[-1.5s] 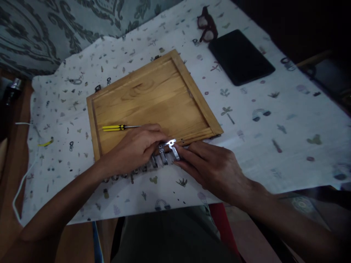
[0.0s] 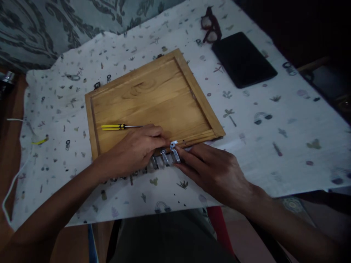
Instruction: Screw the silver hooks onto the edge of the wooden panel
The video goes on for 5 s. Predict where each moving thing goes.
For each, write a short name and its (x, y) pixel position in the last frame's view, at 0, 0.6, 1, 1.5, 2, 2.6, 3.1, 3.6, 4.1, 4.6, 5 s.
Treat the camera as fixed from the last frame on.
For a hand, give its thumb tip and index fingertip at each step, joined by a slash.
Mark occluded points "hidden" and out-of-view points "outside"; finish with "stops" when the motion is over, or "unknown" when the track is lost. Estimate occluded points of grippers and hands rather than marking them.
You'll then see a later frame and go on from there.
silver hook rail: (147, 165) (146, 165) (146, 165) (145, 166) (145, 167) (161, 156) (160, 158) (159, 158) (161, 155) stops
left hand: (161, 143)/(169, 150) (159, 143)/(172, 147) (158, 143)/(173, 146) (155, 143)/(174, 144) (165, 147)/(172, 148) (184, 160)/(169, 149) (186, 159)/(169, 151) (185, 160)/(172, 150) (186, 157)/(171, 151) stops
right hand: (177, 161)/(175, 151) (179, 160)/(177, 151) (178, 160)/(176, 151) (178, 161)/(176, 150) (177, 161)/(176, 150) (179, 159)/(177, 150) (180, 160)/(177, 149) (184, 159)/(180, 148) stops

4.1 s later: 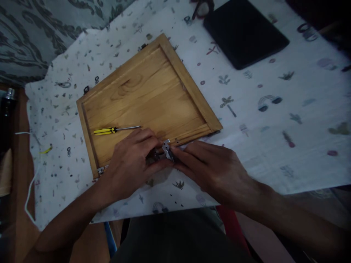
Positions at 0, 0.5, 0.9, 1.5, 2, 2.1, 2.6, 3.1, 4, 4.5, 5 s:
silver hook rail: (155, 156) (155, 156) (155, 155) (155, 154) (157, 154) (157, 155) (136, 162) (135, 162) (137, 160) (138, 156) (138, 156)
left hand: (176, 158)/(162, 151) (177, 158)/(163, 151) (178, 159)/(162, 152) (176, 159)/(162, 153) (176, 159)/(162, 152) (176, 159)/(162, 151) (122, 143)/(125, 137) (108, 149)/(113, 144) (86, 134)/(92, 128) (74, 140)/(82, 136) (75, 105)/(69, 99)
right hand: (174, 159)/(171, 151) (174, 159)/(171, 150) (176, 160)/(171, 149) (181, 159)/(168, 146) (180, 156)/(170, 149) (180, 155)/(170, 150) (179, 158)/(170, 151) (174, 160)/(169, 151) (178, 158)/(169, 152) stops

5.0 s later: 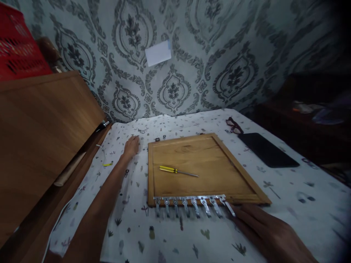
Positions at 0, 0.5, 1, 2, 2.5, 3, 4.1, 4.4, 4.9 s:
silver hook rail: (190, 202) (190, 202) (190, 202) (182, 206) (184, 206) (183, 206) (184, 207) (184, 209) (167, 199)
left hand: (142, 142)/(140, 138) (141, 139)/(138, 135) (139, 139)/(136, 136) (220, 190)/(221, 192) (220, 195)/(222, 199) (219, 196)/(222, 201) (223, 196)/(219, 198) (222, 198)/(219, 197) (233, 215)/(213, 200)

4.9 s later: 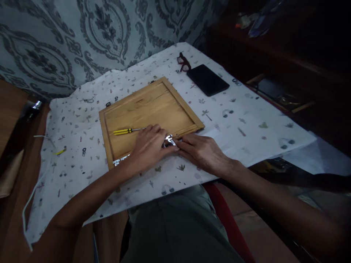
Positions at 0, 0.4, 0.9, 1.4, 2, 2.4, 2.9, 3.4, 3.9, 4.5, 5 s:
silver hook rail: (127, 158) (126, 157) (163, 144) (169, 143) (161, 145) (130, 159) (131, 159) (132, 159) (134, 156) (135, 157) (137, 156)
left hand: (177, 147)/(164, 141) (175, 145)/(166, 144) (175, 146)/(166, 142) (173, 148)/(168, 143) (162, 144)/(159, 142) (176, 152)/(165, 142) (176, 150)/(166, 143) (178, 149)/(165, 143) (176, 147)/(166, 144) (177, 145)/(166, 144) (177, 149)/(168, 143)
right hand: (177, 147)/(173, 143) (177, 146)/(174, 142) (176, 146)/(176, 145) (175, 147)/(175, 144) (175, 147)/(174, 143) (175, 147)/(174, 144) (175, 147)/(174, 144) (176, 147)/(175, 145) (175, 146)/(177, 146) (175, 146)/(176, 147) (162, 123)/(155, 121)

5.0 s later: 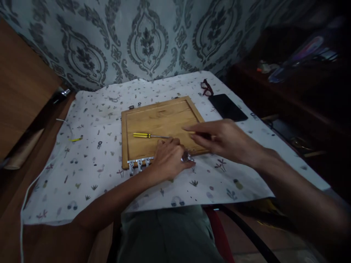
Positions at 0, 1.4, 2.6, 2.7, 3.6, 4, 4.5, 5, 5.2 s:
yellow and black screwdriver: (149, 136) hidden (209, 135) (206, 135) (201, 136) (200, 137) (196, 140) stops

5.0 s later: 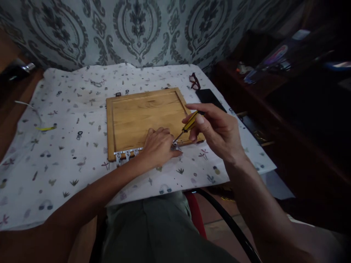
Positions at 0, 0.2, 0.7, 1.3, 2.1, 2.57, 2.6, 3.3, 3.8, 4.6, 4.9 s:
right hand: (195, 118)/(185, 107) (185, 118)/(190, 118) (184, 113)/(185, 112) (185, 117)/(191, 116) (192, 122)/(190, 113) (194, 120)/(201, 118) (195, 120)/(198, 116) (194, 121)/(190, 116) (189, 126)/(188, 116) (184, 126)/(189, 124) (188, 126)/(186, 118)

